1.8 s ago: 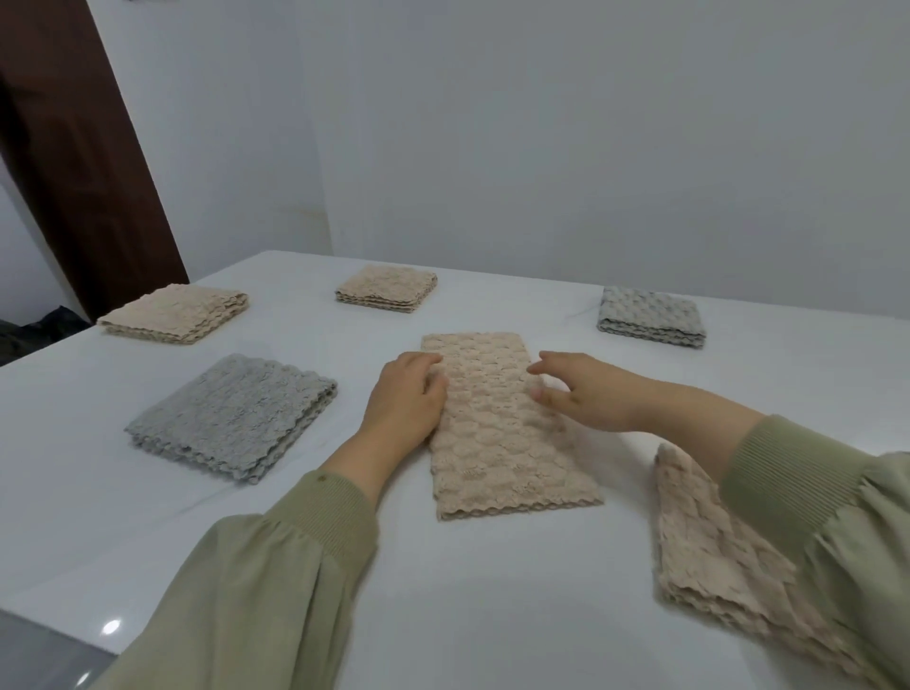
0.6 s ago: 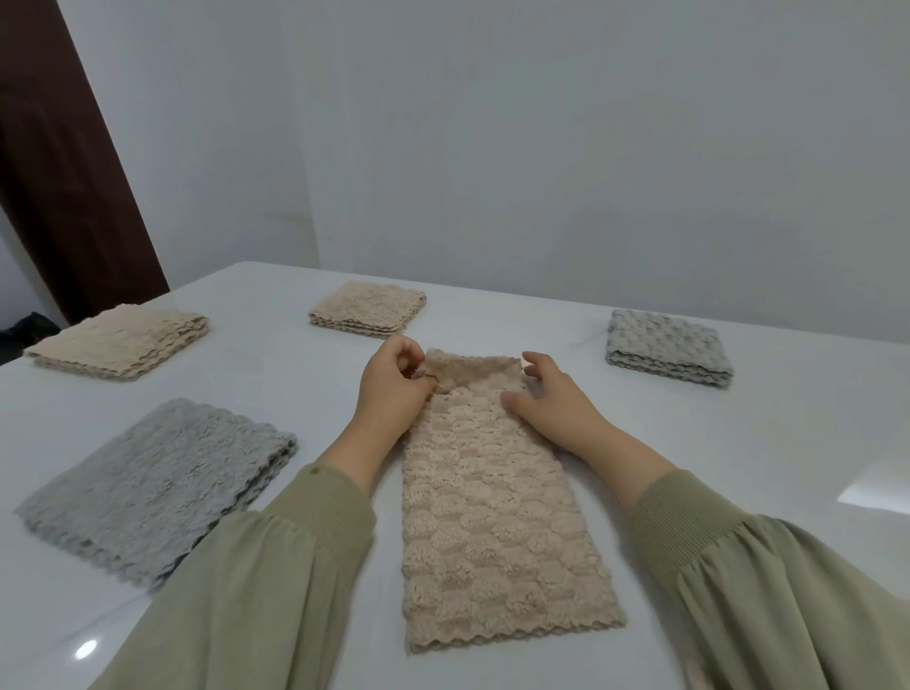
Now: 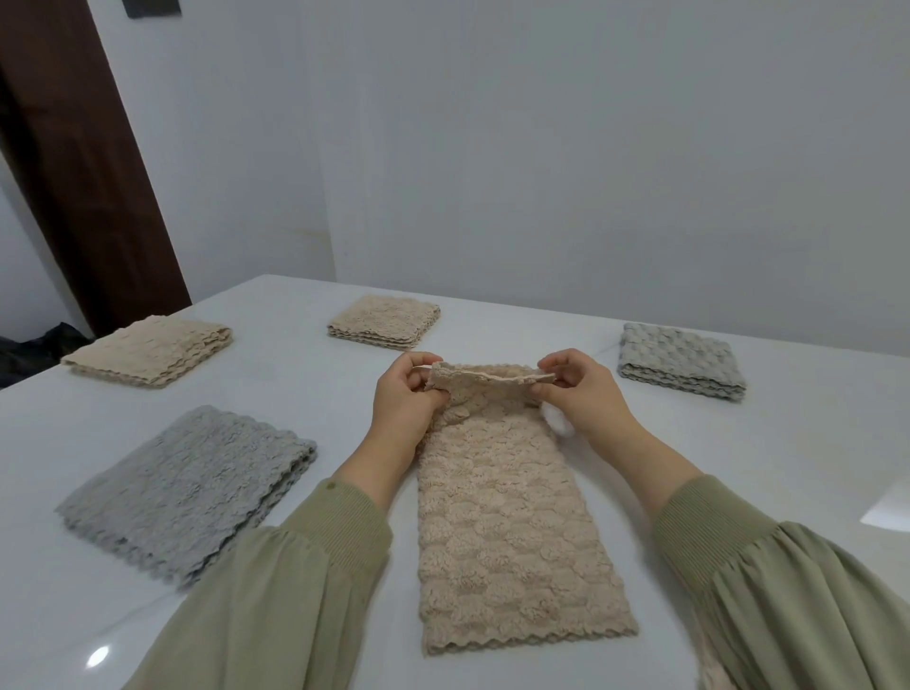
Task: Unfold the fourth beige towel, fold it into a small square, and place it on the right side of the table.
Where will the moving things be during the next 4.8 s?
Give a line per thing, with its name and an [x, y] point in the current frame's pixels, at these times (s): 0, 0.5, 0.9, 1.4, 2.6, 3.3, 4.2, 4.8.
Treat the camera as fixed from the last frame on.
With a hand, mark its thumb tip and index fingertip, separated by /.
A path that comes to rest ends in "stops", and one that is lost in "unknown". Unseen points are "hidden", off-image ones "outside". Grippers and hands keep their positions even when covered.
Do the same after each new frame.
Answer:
beige textured towel: [505, 498] [501, 472] [479, 366] [530, 339] [575, 401] [574, 421] [488, 445] [490, 468]
left hand: [446, 396]/[444, 362] [445, 367]/[441, 324] [430, 235]/[429, 183] [474, 203]/[472, 162] [536, 173]/[542, 201] [478, 201]/[475, 207] [425, 335]/[440, 351] [425, 471]/[424, 451]
right hand: [531, 389]/[537, 370] [542, 341]/[535, 355] [553, 219]/[561, 211] [571, 153]/[586, 122] [608, 227]/[608, 173] [645, 163]/[643, 187] [559, 339]/[538, 363] [556, 481]/[554, 481]

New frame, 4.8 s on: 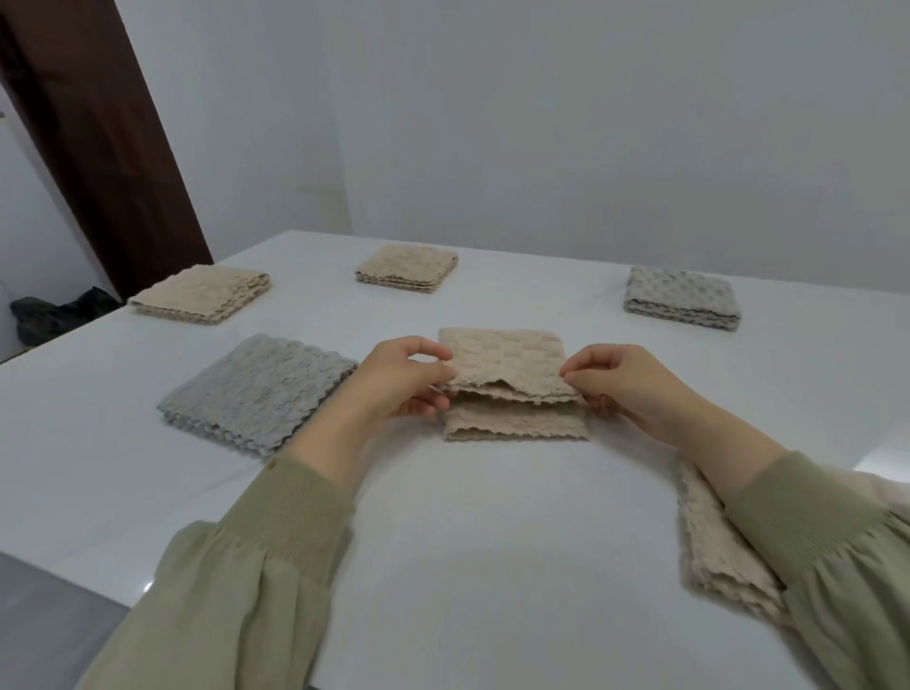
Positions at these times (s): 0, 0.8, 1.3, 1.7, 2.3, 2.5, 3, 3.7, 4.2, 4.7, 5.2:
beige textured towel: [509, 373] [508, 383] [508, 385] [487, 385] [491, 388] [494, 387] [498, 389] [511, 357] [587, 252] outside outside
left hand: [455, 374]/[454, 360] [458, 415]/[458, 374] [460, 422]/[459, 376] [456, 364]/[437, 342] [447, 338]/[443, 325] [465, 330]/[474, 305] [470, 348]/[464, 330] [482, 356]/[463, 338] [547, 264]/[554, 295] outside/[865, 372] outside
right hand: [565, 385]/[564, 383] [577, 404]/[564, 407] [554, 347]/[537, 356] [473, 384]/[487, 338] [487, 366]/[490, 336] [512, 337]/[507, 308] [508, 360]/[509, 337] [537, 370]/[546, 356] [614, 273]/[600, 297] outside outside

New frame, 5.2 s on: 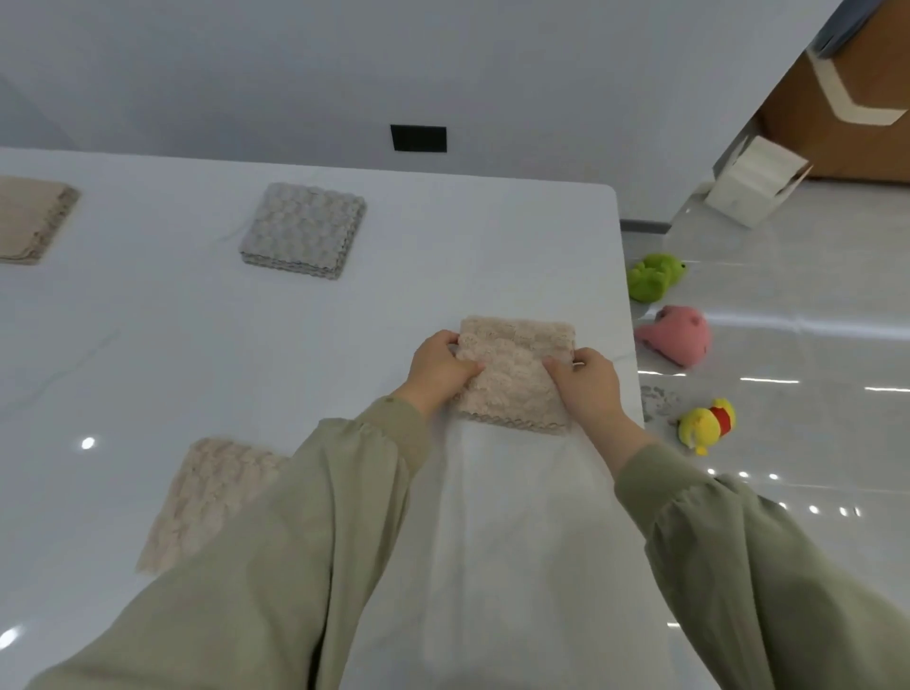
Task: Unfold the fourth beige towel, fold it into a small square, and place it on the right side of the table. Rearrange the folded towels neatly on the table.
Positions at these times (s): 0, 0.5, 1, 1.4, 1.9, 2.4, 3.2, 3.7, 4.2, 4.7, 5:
beige textured towel: [515, 373] [519, 365] [532, 354] stops
beige textured towel: [210, 501] [210, 501] [210, 501] [241, 513] [236, 517] [243, 516] [214, 523] [219, 520] [209, 525] stops
left hand: [486, 361]/[470, 342] [456, 369]/[447, 341] [201, 432]/[224, 408] [171, 478]/[184, 440] [162, 490]/[180, 444] [156, 486]/[165, 449] [145, 585]/[110, 581] [160, 568]/[118, 570] [93, 535]/[65, 486] outside outside
right hand: [545, 353]/[562, 359] [522, 377]/[541, 341] [333, 465]/[347, 430] [259, 501]/[297, 454] [240, 507]/[300, 456] [273, 508]/[311, 460] [178, 465]/[173, 453] [166, 478]/[166, 464] [143, 459]/[148, 422] outside/[47, 360] outside/[35, 348]

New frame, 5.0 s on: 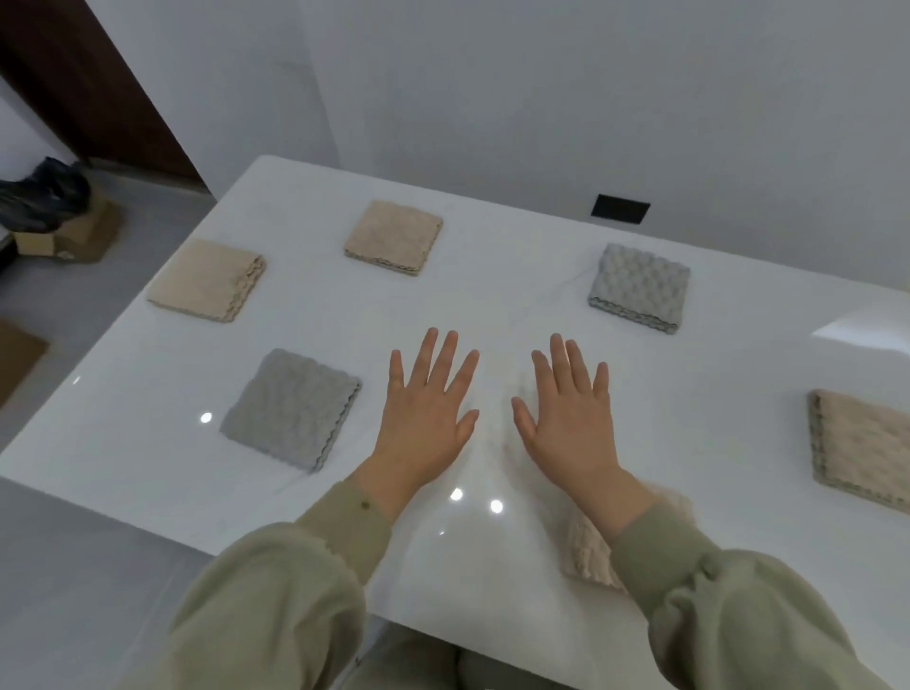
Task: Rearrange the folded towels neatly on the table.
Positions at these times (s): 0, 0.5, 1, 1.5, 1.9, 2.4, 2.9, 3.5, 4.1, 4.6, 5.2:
gray textured towel: [291, 408] [291, 408] [304, 410] [314, 421] [312, 422] [309, 423] [310, 424] [307, 424] [300, 425] [300, 425] [339, 408]
left hand: [474, 402]/[468, 344] [363, 387]/[370, 344] [262, 375]/[265, 346] [274, 396]/[273, 362] [274, 375]/[279, 351] [273, 381]/[286, 357] [269, 379]/[281, 356] [210, 435]/[204, 417] [257, 448]/[220, 454] [245, 449]/[203, 439] [127, 381]/[108, 328]
right hand: [517, 396]/[538, 356] [396, 394]/[424, 361] [322, 411]/[358, 389] [329, 418]/[351, 394] [341, 404]/[367, 380] [330, 399]/[365, 378] [336, 405]/[373, 385] [360, 363]/[359, 355] [279, 377]/[274, 374] [281, 371]/[280, 361] [156, 365]/[207, 333]

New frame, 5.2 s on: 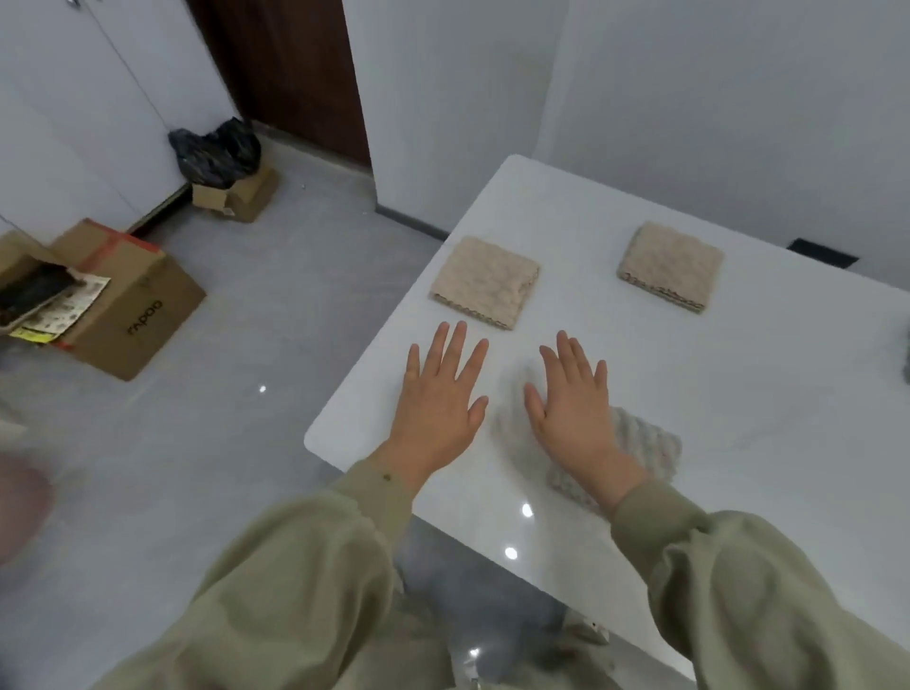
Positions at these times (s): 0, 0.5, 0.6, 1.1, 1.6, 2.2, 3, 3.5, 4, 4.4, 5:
beige textured towel: [486, 282] [486, 282] [486, 282] [486, 282] [488, 283] [489, 285] [488, 284] [486, 284] [487, 281] [487, 280] [463, 258]
left hand: [483, 389]/[477, 333] [465, 328]/[469, 277] [464, 313]/[467, 268] [455, 243]/[451, 229] [467, 244]/[467, 228] [469, 259]/[472, 232] [469, 257]/[470, 232] [469, 256]/[470, 231] [462, 246]/[463, 232] [467, 249]/[468, 233] [445, 240]/[460, 207]
right hand: [532, 382]/[545, 349] [505, 329]/[538, 309] [512, 321]/[539, 299] [546, 272]/[558, 266] [528, 262]/[541, 254] [534, 269]/[530, 273] [523, 278]/[526, 297] [529, 291]/[531, 300] [542, 264]/[551, 257] [528, 264]/[540, 258] [473, 241]/[506, 238]

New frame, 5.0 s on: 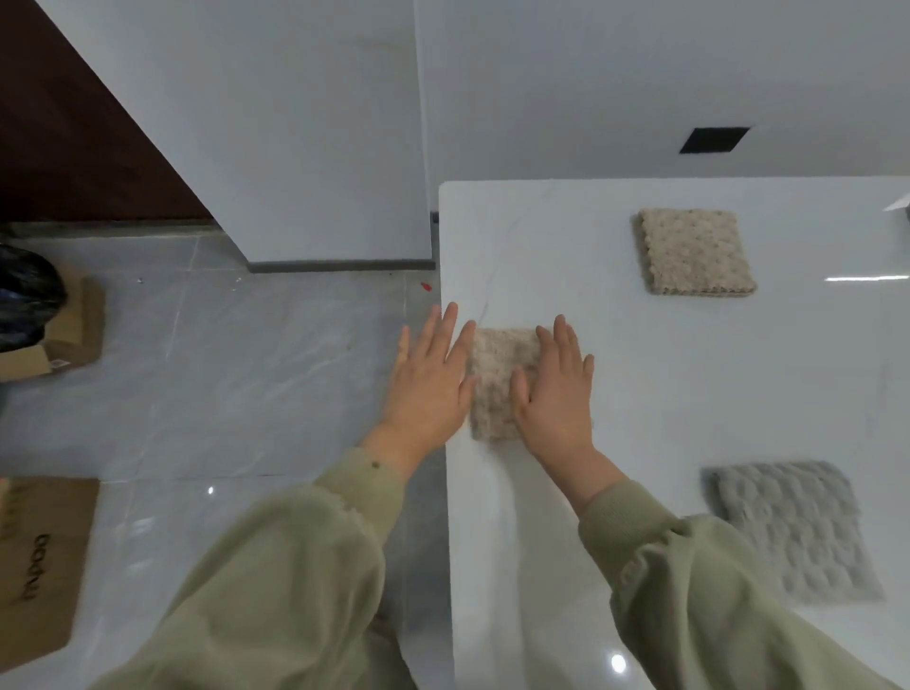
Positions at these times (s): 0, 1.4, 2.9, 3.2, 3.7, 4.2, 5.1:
beige textured towel: [509, 381] [528, 382] [522, 368] [522, 368] [522, 368] hidden hidden
left hand: [470, 368]/[466, 315] [542, 320]/[571, 304] [545, 281]/[590, 258] [580, 229]/[625, 209] [678, 187]/[703, 180] [710, 195]/[728, 193] [711, 201]/[730, 196]
right hand: [520, 363]/[541, 326] [572, 406]/[609, 429] [568, 312]/[618, 316] [599, 255]/[648, 266] [689, 257]/[721, 287] [738, 255]/[766, 275] [736, 258]/[764, 274]

